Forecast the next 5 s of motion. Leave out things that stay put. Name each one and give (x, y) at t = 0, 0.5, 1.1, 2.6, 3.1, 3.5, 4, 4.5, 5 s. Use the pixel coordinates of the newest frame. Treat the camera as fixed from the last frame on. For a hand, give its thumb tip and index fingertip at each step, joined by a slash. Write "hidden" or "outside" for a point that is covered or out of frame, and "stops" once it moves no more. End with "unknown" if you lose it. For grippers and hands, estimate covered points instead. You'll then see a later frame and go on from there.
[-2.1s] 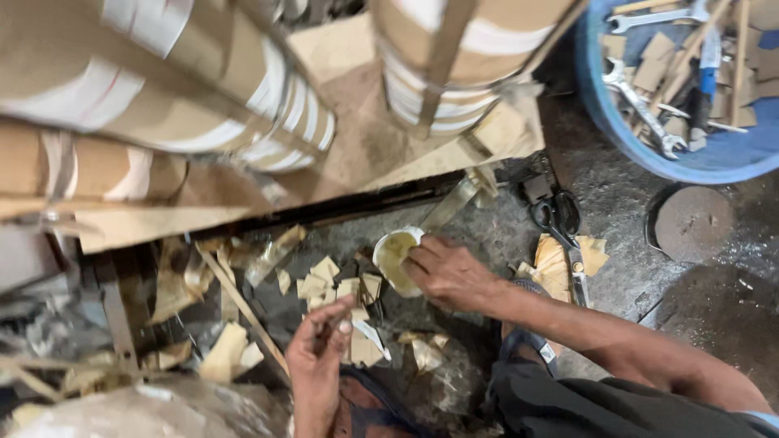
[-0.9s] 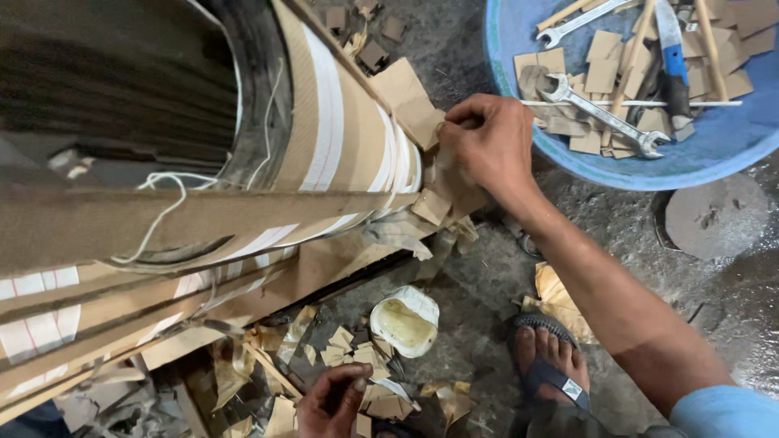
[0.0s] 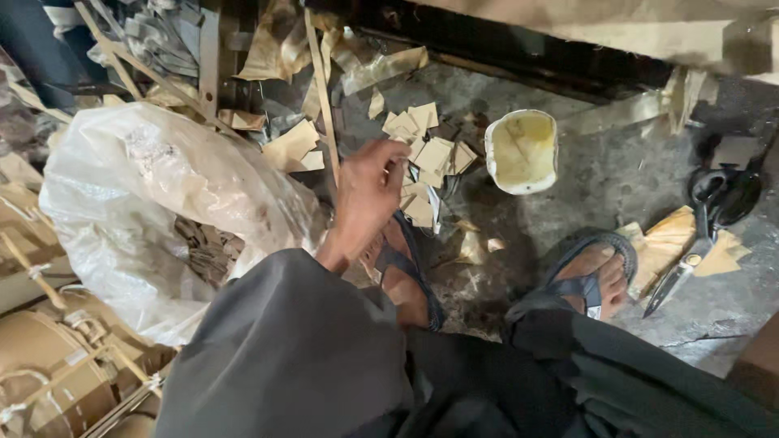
small stack of cardboard squares: hidden (421, 174) (384, 172) (414, 201) (417, 197) (420, 202) (423, 200) (446, 196) (436, 202)
left hand: (401, 164)/(407, 142) (410, 176)/(404, 160) (382, 178)/(388, 165) (431, 202)/(430, 181) (437, 205)/(424, 184) (437, 217)/(431, 197) (415, 206)/(433, 166) (429, 203)/(441, 170) (415, 209)/(431, 160)
right hand: (711, 94)/(718, 68) (469, 194)/(457, 166) (455, 177)/(444, 162) (448, 222)/(438, 189) (450, 212)/(444, 182) (453, 215)/(435, 180) (458, 215)/(447, 175) (451, 212)/(454, 174) (444, 220)/(443, 179)

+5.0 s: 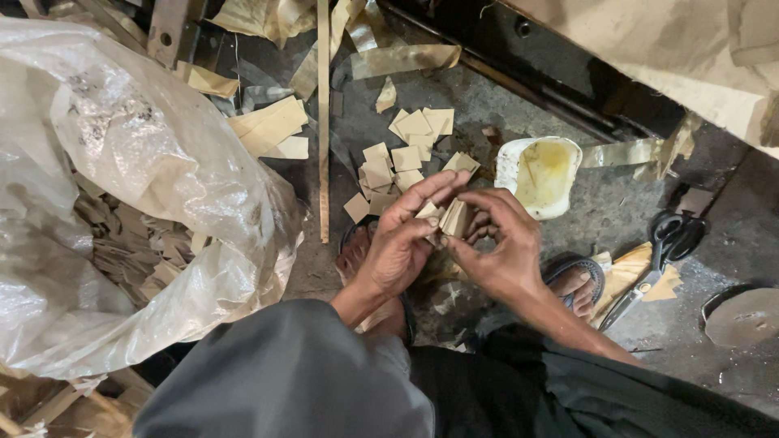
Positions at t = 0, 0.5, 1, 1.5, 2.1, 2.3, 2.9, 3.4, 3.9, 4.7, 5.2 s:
small stack of cardboard squares: (452, 218) (444, 222) (463, 217) (473, 225) (474, 230) (476, 227) (506, 228) (572, 190) (719, 108) hidden hidden
left hand: (434, 225)/(452, 172) (421, 193)/(435, 163) (445, 199)/(452, 191) (468, 240)/(453, 224) (476, 240)/(456, 226) (475, 243)/(454, 230) (463, 255)/(470, 214) (438, 209)/(443, 189) (428, 203)/(432, 190) (424, 203)/(430, 187) (502, 420)/(524, 400)
right hand: (452, 237)/(462, 194) (449, 243)/(450, 202) (461, 232)/(466, 191) (464, 246)/(473, 203) (462, 246)/(475, 204) (459, 245)/(473, 204) (533, 239)/(528, 218) (574, 206)/(580, 183) (712, 141)/(729, 126) (710, 149)/(720, 90) (464, 168)/(447, 134)

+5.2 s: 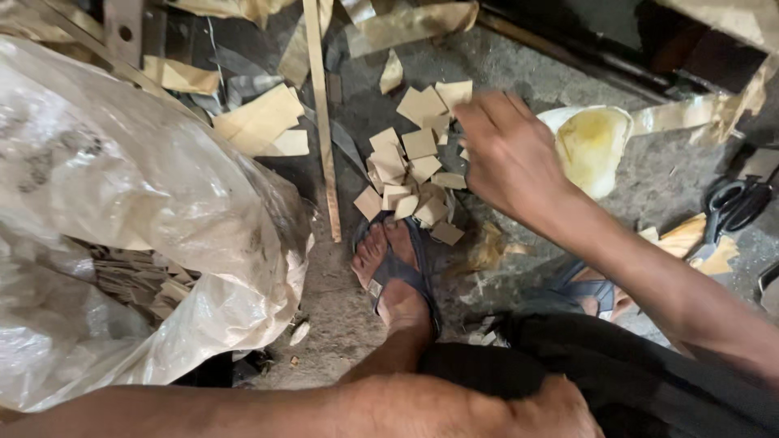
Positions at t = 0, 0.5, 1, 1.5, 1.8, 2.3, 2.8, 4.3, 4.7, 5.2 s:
small stack of cardboard squares: (432, 105) (411, 117) (453, 172) (470, 164) (456, 166) (464, 174) (489, 180) (482, 198) (495, 196) (465, 188)
left hand: outside (588, 390)/(639, 411) (459, 184)/(463, 132) (457, 165)/(461, 141) (459, 169)/(451, 147) (473, 185)/(478, 170) (477, 195)/(485, 161) (478, 213)/(462, 199) (463, 204)/(472, 175) (448, 200)/(472, 145)
right hand: (486, 146)/(465, 108) (442, 142)/(417, 107) (467, 189)/(474, 150) (514, 186)/(526, 156) (537, 176)/(551, 153) (524, 173)/(530, 157) (519, 177)/(512, 156) (483, 214)/(491, 170) (483, 210)/(498, 165) (510, 210)/(484, 189)

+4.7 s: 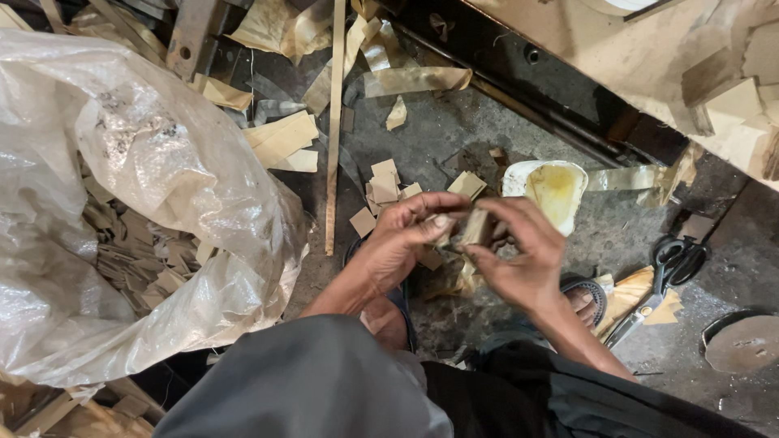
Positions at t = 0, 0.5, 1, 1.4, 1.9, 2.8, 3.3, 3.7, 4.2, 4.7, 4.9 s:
small stack of cardboard squares: (472, 227) (448, 217) (442, 223) (460, 235) (472, 220) (472, 233) (478, 236) (475, 274) (549, 211) (610, 181) (636, 66)
left hand: (446, 233)/(456, 210) (433, 227)/(458, 184) (433, 243)/(454, 171) (437, 236)/(464, 175) (450, 218)/(454, 202) (462, 243)/(451, 233) (473, 247)/(455, 239) (462, 284)/(450, 267) (434, 229)/(439, 203) (416, 260)/(442, 238) (409, 258)/(439, 238)
right hand: (462, 240)/(477, 202) (484, 242)/(464, 220) (479, 249)/(456, 223) (476, 257)/(463, 216) (460, 236)/(478, 198) (459, 245)/(472, 208) (462, 245)/(473, 211) (497, 284)/(473, 256) (553, 220)/(556, 206) (608, 198)/(623, 187) (642, 103)/(650, 89)

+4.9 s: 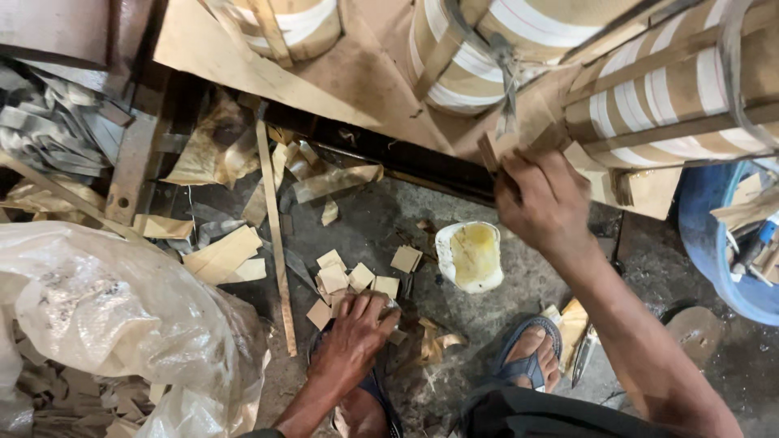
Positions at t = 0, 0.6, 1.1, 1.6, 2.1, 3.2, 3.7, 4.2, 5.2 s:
small stack of cardboard squares: (492, 152) (491, 143) (490, 135) stops
small stack of cardboard squares: hidden (340, 282) (340, 273) (319, 293) (375, 291) (382, 300) (377, 297) (381, 306) (374, 313)
left hand: (369, 338)/(393, 311) (371, 331)/(381, 316) (319, 287)/(325, 250) (318, 284)/(323, 270) (370, 303)/(374, 272) (378, 310)/(382, 296) (367, 311)/(379, 269) (383, 311)/(381, 306) (354, 299)/(374, 257)
right hand: (509, 173)/(509, 164) (510, 182)/(496, 168) (415, 301)/(386, 269) (387, 307)/(361, 271) (400, 286)/(399, 266) (398, 309)/(381, 281) (410, 299)/(383, 277) (405, 307)/(381, 288) (415, 314)/(382, 296)

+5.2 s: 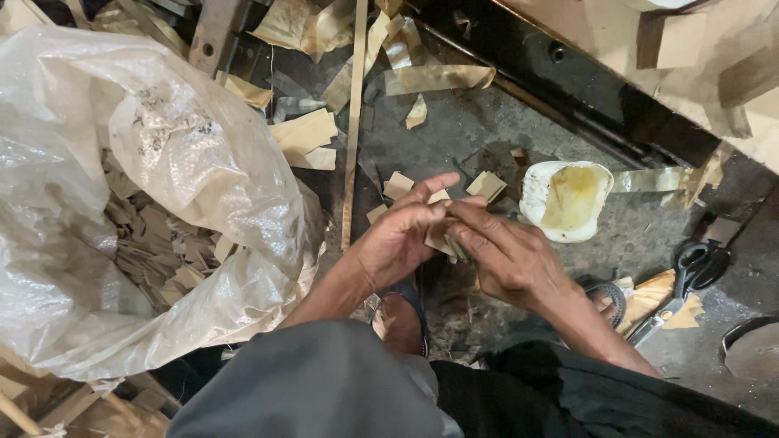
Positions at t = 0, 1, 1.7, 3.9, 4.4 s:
small stack of cardboard squares: (443, 235) (498, 235) (535, 285) outside hidden
left hand: (431, 214)/(458, 175) (491, 243)/(472, 236) (527, 273)/(512, 264) unknown
right hand: (488, 247)/(461, 219) (522, 254)/(521, 214) (548, 291)/(554, 268) outside outside

